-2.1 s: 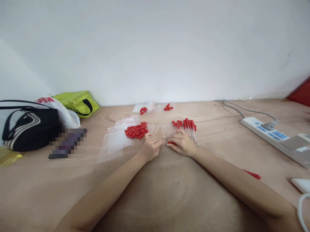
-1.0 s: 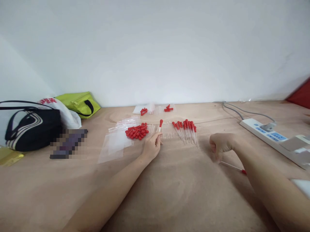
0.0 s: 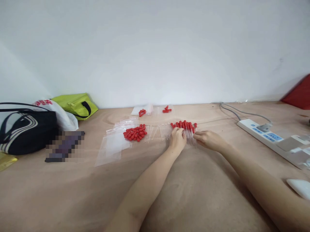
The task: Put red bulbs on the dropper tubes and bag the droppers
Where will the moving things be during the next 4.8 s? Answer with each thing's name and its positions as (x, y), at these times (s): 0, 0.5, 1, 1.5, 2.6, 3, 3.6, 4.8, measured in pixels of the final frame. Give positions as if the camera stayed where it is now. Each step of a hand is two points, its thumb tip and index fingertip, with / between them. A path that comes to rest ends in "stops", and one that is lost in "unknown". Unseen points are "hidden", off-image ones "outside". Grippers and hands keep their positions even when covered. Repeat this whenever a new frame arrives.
red rubber bulb: hidden hidden hidden hidden hidden (142, 128) (148, 127) (159, 139)
left hand: (184, 133)/(186, 130) (187, 138)/(186, 129) (185, 137)/(186, 129) (185, 139)/(185, 132) (145, 130)/(144, 129) (143, 130)/(144, 130) (150, 127)/(150, 128) (158, 140)/(161, 140)
right hand: (198, 139)/(198, 143) (197, 128)/(201, 124) (196, 128)/(193, 122) (197, 124)/(196, 119) (190, 122)/(191, 125) (192, 124)/(193, 124) (187, 124)/(190, 125) (181, 130)/(178, 129)

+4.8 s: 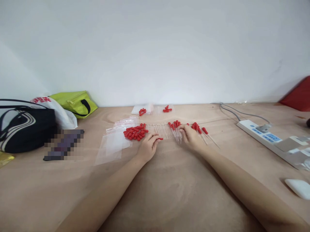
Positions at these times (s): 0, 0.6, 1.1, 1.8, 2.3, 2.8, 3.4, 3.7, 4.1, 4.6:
red rubber bulb: (160, 139) (161, 142) (162, 144) (162, 148) (160, 147) (162, 149) (182, 130) (190, 123) hidden hidden
clear glass dropper tube: (178, 131) (169, 140) (169, 143) (169, 148) (168, 146) (169, 148) (182, 132) (193, 131) hidden hidden
left hand: (159, 140)/(162, 139) (162, 144)/(164, 143) (163, 145)/(165, 144) (165, 149)/(165, 149) (164, 148)/(164, 146) (165, 149)/(164, 150) (159, 143)/(159, 135) (157, 143)/(158, 138) (158, 143)/(158, 140) (148, 135)/(148, 134)
right hand: (182, 130)/(179, 129) (173, 144)/(168, 139) (172, 146)/(167, 143) (171, 148)/(169, 148) (172, 148)/(170, 146) (172, 148)/(171, 149) (183, 134)/(182, 135) (193, 128)/(195, 128) (185, 130)/(187, 130) (186, 130)/(187, 132)

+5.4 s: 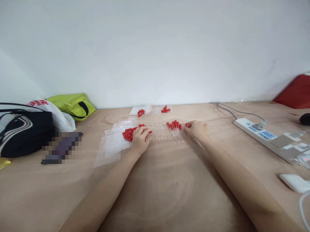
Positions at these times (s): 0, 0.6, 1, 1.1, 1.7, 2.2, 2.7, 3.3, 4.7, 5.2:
red rubber bulb: (150, 132) (155, 140) (156, 142) (154, 143) (155, 140) (155, 141) (159, 143) (161, 147) (160, 145) (185, 123)
clear glass dropper tube: hidden hidden hidden hidden hidden (190, 118) (170, 140) (168, 146) (167, 145) (190, 130)
left hand: (151, 134)/(152, 133) (156, 141)/(159, 141) (157, 143)/(159, 142) (158, 144)/(158, 144) (155, 142)/(157, 137) (157, 141)/(158, 140) (161, 144)/(162, 143) (164, 146)/(164, 148) (162, 146)/(163, 146) (151, 138)/(149, 135)
right hand: (187, 127)/(188, 129) (188, 128)/(188, 130) (186, 126)/(185, 126) (186, 126)/(185, 125) (185, 125)/(187, 126) (188, 116)/(187, 118) (173, 142)/(170, 141) (171, 145)/(168, 146) (171, 146)/(169, 146) (191, 130)/(191, 129)

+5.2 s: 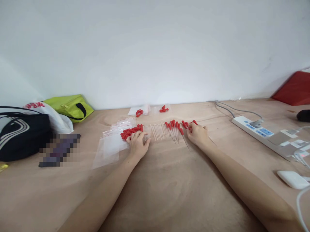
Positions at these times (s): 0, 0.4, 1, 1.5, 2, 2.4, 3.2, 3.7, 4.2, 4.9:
red rubber bulb: hidden hidden hidden hidden (134, 127) (155, 137) (157, 142) (158, 146) (158, 148) (160, 149)
clear glass dropper tube: hidden hidden hidden hidden (178, 120) (176, 131) (166, 142) (166, 144) (166, 147) (166, 149)
left hand: (149, 139)/(147, 135) (149, 139)/(149, 137) (149, 139)/(148, 138) (141, 134)/(139, 133) (142, 130)/(140, 132) (153, 138)/(154, 138) (156, 143)/(159, 142) (159, 145)/(160, 147) (160, 148)/(160, 150) (162, 149)/(162, 150)
right hand: (189, 129)/(189, 128) (179, 129)/(181, 129) (182, 128)/(181, 128) (178, 128)/(178, 129) (181, 126)/(182, 127) (183, 139)/(176, 134) (172, 143)/(168, 142) (171, 144)/(167, 145) (172, 146)/(170, 147) (170, 149)/(168, 150)

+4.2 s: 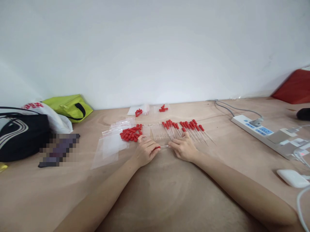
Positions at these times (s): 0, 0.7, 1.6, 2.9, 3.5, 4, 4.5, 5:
red rubber bulb: (157, 148) (159, 149) (183, 129) hidden hidden hidden hidden hidden
clear glass dropper tube: (166, 146) (166, 148) (187, 137) hidden hidden hidden hidden hidden
left hand: (159, 147)/(159, 150) (162, 149)/(162, 150) (151, 141)/(150, 138) (150, 141)/(150, 139) (150, 141)/(150, 140) (150, 141)/(150, 140) (150, 141)/(150, 140) (149, 140)/(148, 138)
right hand: (172, 145)/(169, 147) (169, 148)/(168, 150) (185, 127)/(187, 130) (166, 132)/(174, 133) (179, 128)/(182, 131) (180, 127)/(185, 127) (172, 130)/(175, 134) (191, 127)/(193, 132)

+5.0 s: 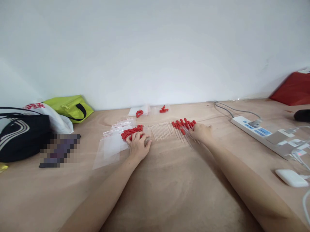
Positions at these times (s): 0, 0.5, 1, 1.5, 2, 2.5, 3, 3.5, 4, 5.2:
red rubber bulb: hidden hidden (134, 128) (156, 148) (157, 147) (157, 144) (158, 145) (158, 148) (159, 150) hidden
clear glass dropper tube: hidden hidden hidden (173, 141) (166, 141) (166, 143) (166, 144) (166, 147) (166, 149) hidden
left hand: (149, 141)/(149, 138) (143, 134)/(139, 133) (142, 132)/(140, 134) (153, 148)/(153, 148) (158, 148)/(159, 146) (158, 145)/(159, 145) (158, 146)/(160, 148) (160, 147)/(160, 150) (161, 150)/(160, 152) (147, 139)/(146, 135)
right hand: (191, 128)/(193, 133) (173, 126)/(175, 128) (174, 127)/(172, 127) (182, 142)/(177, 142) (170, 142)/(169, 142) (171, 144)/(168, 144) (171, 145)/(168, 145) (171, 146)/(167, 147) (172, 149)/(169, 150) (180, 126)/(180, 129)

